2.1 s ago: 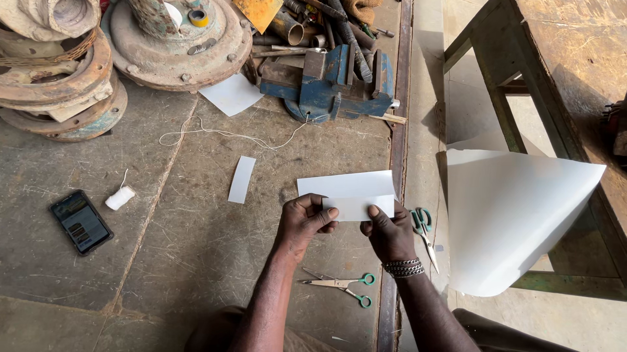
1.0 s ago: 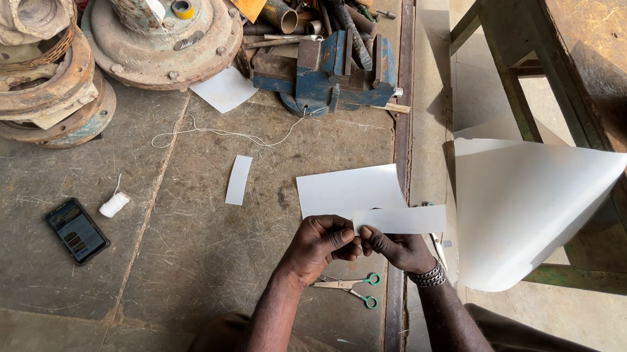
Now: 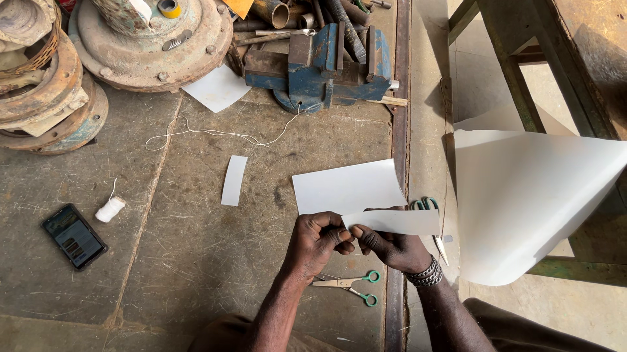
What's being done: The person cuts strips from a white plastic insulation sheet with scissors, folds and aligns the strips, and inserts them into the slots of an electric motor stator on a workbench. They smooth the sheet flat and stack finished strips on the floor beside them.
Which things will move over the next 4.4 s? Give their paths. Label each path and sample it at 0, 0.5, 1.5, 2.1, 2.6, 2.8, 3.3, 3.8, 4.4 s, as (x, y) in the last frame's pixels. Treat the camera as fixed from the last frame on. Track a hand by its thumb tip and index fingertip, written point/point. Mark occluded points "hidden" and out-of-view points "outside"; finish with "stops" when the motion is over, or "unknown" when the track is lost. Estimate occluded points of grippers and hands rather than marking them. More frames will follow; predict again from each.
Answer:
white plastic strip with folded ends: (392, 222) (392, 220) (393, 221) (384, 236) (383, 238) (386, 230) (385, 225) (378, 216) (376, 213)
left hand: (351, 230)/(349, 231) (346, 226)/(349, 227) (343, 221)/(346, 222) (340, 224)/(341, 224) (341, 225)/(344, 225) (336, 223)/(338, 220) (339, 216)/(344, 222) (338, 208)/(336, 225) (341, 212)/(337, 227)
right hand: (357, 234)/(353, 231) (361, 224)/(356, 230) (361, 223)/(355, 228) (347, 233)/(345, 231) (349, 236)/(347, 234) (352, 231)/(349, 231) (351, 224)/(347, 234) (356, 223)/(352, 225) (366, 221)/(359, 228)

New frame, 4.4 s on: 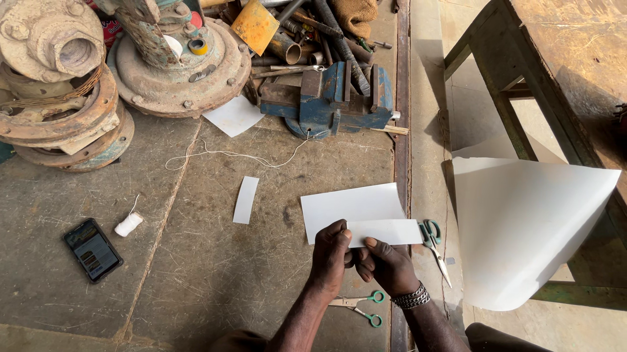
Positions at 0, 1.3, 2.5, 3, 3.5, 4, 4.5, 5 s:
white plastic strip with folded ends: (384, 233) (388, 226) (390, 224) (398, 239) (400, 243) (395, 241) (397, 239) (389, 250)
left hand: (352, 231)/(348, 246) (350, 237)/(361, 246) (357, 239)/(356, 241) (359, 248)/(359, 248) (358, 253)/(360, 253) (356, 248)/(354, 252) (356, 245)/(358, 245) (352, 244)/(353, 246)
right hand: (374, 241)/(368, 248) (369, 233)/(361, 248) (370, 233)/(366, 246) (373, 252)/(368, 247) (370, 255)/(372, 253) (364, 252)/(364, 253) (369, 240)/(365, 245) (364, 251)/(377, 228)

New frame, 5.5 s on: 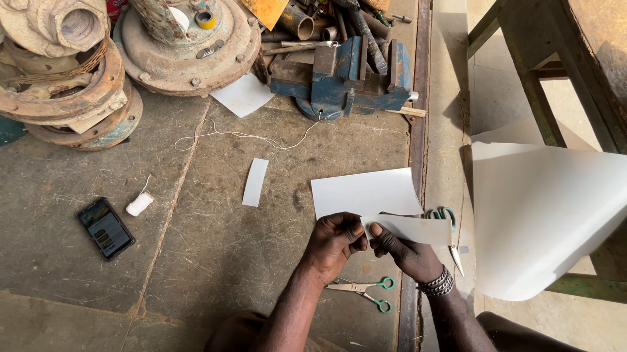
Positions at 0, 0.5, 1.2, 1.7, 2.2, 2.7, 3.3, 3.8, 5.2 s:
white plastic strip with folded ends: (407, 230) (399, 241) (401, 241) (408, 223) (396, 226) (394, 229) (405, 221) (390, 224) (341, 211)
large green-handled scissors: (450, 238) (450, 238) (450, 238) (450, 238) (450, 238) (450, 238) (450, 238) (450, 238) (447, 221)
left hand: (360, 226)/(362, 225) (362, 230)/(364, 232) (358, 226)/(359, 223) (364, 217)/(371, 228) (355, 215)/(351, 232) (355, 225)/(368, 229) (366, 219)/(368, 238) (344, 207)/(344, 217) (385, 258)/(363, 218)
right hand: (376, 232)/(374, 235) (366, 240)/(365, 241) (370, 241)/(373, 229) (379, 222)/(372, 239) (377, 228)/(370, 235) (374, 230)/(368, 238) (383, 218)/(374, 228) (372, 215)/(374, 210) (429, 222)/(448, 194)

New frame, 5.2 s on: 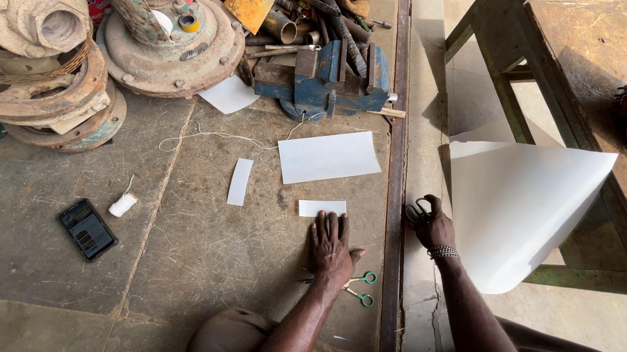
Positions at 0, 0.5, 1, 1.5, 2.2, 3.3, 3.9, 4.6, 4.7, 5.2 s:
white plastic strip with folded ends: (322, 208) (324, 208) (324, 205) (324, 205) (323, 203) (323, 203) (316, 196) (322, 204) stops
large green-handled scissors: (423, 215) (363, 203) (362, 188) (360, 189) (360, 186) (382, 196) (381, 194) (382, 197) (381, 198) (359, 195)
left hand: (365, 253)/(343, 214) (361, 252)/(346, 216) (368, 263)/(346, 211) (367, 263)/(345, 212) (369, 259)/(345, 213) (322, 206)/(288, 200) (364, 219)/(338, 189) (366, 240)/(343, 210) (365, 241)/(344, 210) (364, 246)/(346, 208)
right hand: (407, 217)/(424, 190) (352, 210)/(342, 184) (359, 203)/(348, 175) (355, 204)/(347, 179) (350, 198)/(347, 172) (359, 200)/(368, 175) (357, 200)/(366, 175) (360, 203)/(367, 175) (359, 204)/(365, 177) (348, 206)/(342, 184)

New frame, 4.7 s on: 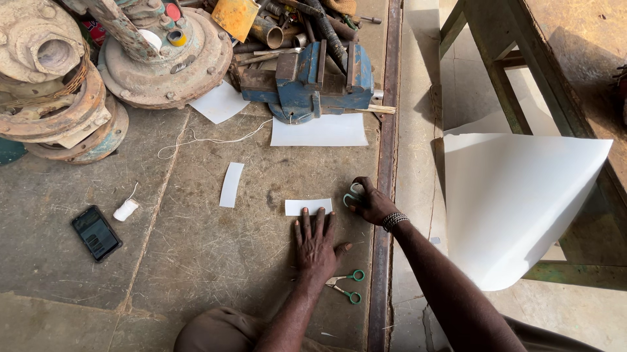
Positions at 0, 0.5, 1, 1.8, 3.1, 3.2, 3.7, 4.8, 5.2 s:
white plastic strip with folded ends: (309, 206) (309, 205) (311, 208) (312, 208) (311, 215) (314, 216) (323, 218) (430, 236) (516, 251)
large green-handled scissors: (364, 199) (347, 198) (347, 199) (347, 202) (343, 182) (348, 184) (345, 180) stops
left hand: (352, 243)/(331, 212) (351, 249)/(333, 210) (355, 257)/(334, 212) (354, 255)/(334, 210) (342, 247)/(331, 210) (335, 233)/(322, 201) (331, 209)/(324, 205) (403, 241)/(419, 237) (460, 228)/(480, 219)
right hand: (345, 206)/(351, 178) (336, 208)/(330, 186) (331, 207)/(327, 180) (339, 214)/(330, 188) (338, 194)/(332, 161) (340, 194)/(340, 158) (331, 245)/(331, 203) (428, 273)/(414, 247) (549, 294)/(550, 251)

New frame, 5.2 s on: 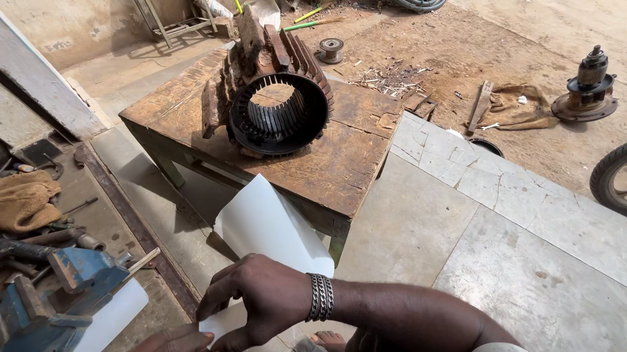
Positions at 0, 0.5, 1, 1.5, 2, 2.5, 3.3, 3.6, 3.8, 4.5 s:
white plastic strip with folded ends: (223, 322) hidden hidden hidden hidden (286, 140) (289, 137) (290, 136) hidden hidden
rusty electric motor stator: (271, 96) (271, 96) (271, 96) (271, 96) (271, 96) (282, 94) (285, 90) stops
left hand: (203, 332)/(204, 316) (314, 188)/(286, 160) (298, 181)/(286, 155) (293, 180)/(288, 155) (290, 176)/(290, 153) (291, 175)/(277, 151) (302, 169)/(270, 143) (302, 171)/(263, 138) (299, 172)/(269, 140) (299, 170)/(261, 136)
right hand: (224, 349)/(211, 320) (294, 145)/(304, 142) (286, 138)/(293, 136) (284, 134)/(289, 134) (283, 138)/(290, 136) (278, 148)/(294, 148) (291, 132)/(295, 131) (295, 139)/(300, 137) (296, 133)/(297, 130) (287, 138)/(289, 132)

